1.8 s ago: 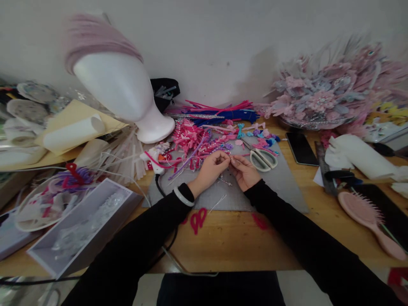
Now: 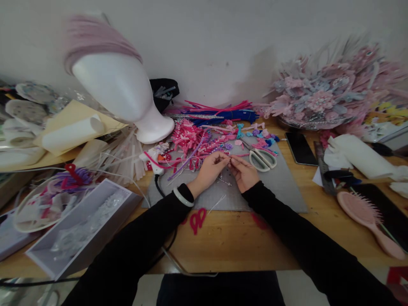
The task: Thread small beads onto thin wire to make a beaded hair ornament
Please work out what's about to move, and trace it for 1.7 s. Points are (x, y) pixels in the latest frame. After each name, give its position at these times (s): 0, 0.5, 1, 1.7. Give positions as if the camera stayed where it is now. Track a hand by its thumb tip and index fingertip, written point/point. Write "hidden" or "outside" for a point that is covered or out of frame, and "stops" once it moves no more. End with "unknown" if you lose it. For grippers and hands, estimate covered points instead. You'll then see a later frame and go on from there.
left hand: (230, 159)/(228, 162) (223, 154)/(220, 156) (218, 148)/(217, 148) (217, 151)/(211, 155)
right hand: (231, 160)/(234, 157) (234, 165)/(232, 156) (220, 166)/(225, 173) (239, 155)/(237, 159)

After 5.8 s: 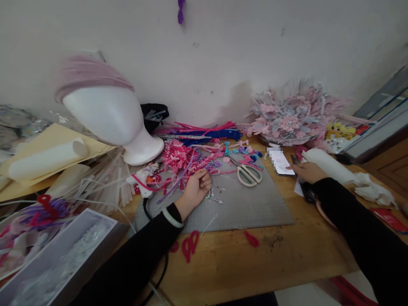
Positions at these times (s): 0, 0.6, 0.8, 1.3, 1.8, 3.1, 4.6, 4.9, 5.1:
thin wire strands with silver beads: (211, 193) (211, 194) (206, 193) (204, 181) (209, 186) (226, 181) (228, 182) (231, 183) (238, 187)
left hand: (208, 173)/(202, 176) (208, 172)/(203, 176) (208, 170)/(201, 175) (191, 159)/(186, 165) (196, 160)/(191, 164) (227, 178)/(229, 179) (226, 185)/(228, 193) (228, 189)/(232, 198) (233, 207)/(241, 211)
right hand: (290, 165)/(289, 169) (231, 177)/(229, 185) (201, 190)/(207, 194) (206, 189)/(206, 198) (209, 194)/(214, 207) (223, 172)/(222, 179) (243, 157)/(239, 161) stops

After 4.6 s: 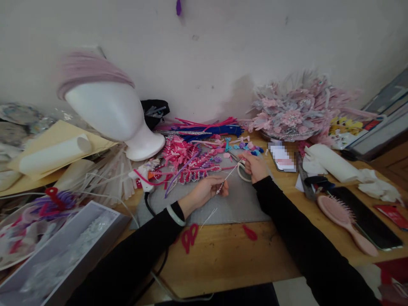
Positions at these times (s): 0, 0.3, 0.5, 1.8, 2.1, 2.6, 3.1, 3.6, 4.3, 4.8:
thin wire strands with silver beads: (228, 177) (230, 178) (238, 182) (221, 184) (221, 185) (220, 185) (220, 187) (220, 187) (218, 189) (218, 190)
left hand: (225, 180)/(227, 188) (227, 184)/(231, 193) (232, 201)/(239, 205) (221, 174)/(218, 175) (220, 174)/(216, 176) (216, 172)/(211, 173) stops

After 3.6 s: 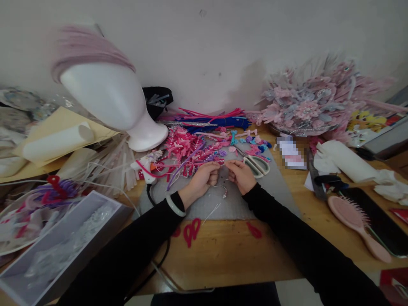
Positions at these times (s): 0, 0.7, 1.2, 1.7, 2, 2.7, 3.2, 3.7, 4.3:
left hand: (221, 168)/(215, 169) (222, 168)/(215, 170) (222, 169)/(217, 170) (222, 167)/(218, 170) (223, 168)/(219, 170) (225, 170)/(225, 171) stops
right hand: (225, 163)/(227, 165) (225, 171)/(220, 165) (226, 169)/(222, 169) (225, 169)/(222, 172) (225, 166)/(224, 172) (224, 167)/(225, 174) (228, 168)/(230, 163) (225, 169)/(221, 164) (224, 168)/(222, 168)

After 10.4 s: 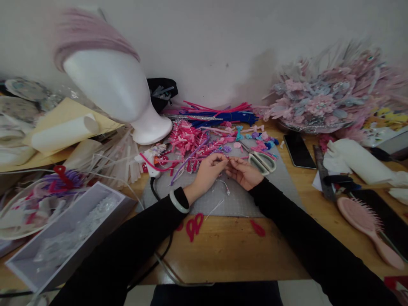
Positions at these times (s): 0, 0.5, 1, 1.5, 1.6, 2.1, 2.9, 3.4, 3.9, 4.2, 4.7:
right hand: (229, 162)/(230, 160) (228, 162)/(230, 160) (231, 161)/(229, 162) (222, 236)/(216, 226) (219, 236)/(214, 229) (206, 236)/(204, 234) (230, 161)/(233, 161) (233, 163)/(240, 159) (233, 164)/(240, 160) (233, 162)/(241, 159) (232, 165)/(240, 162)

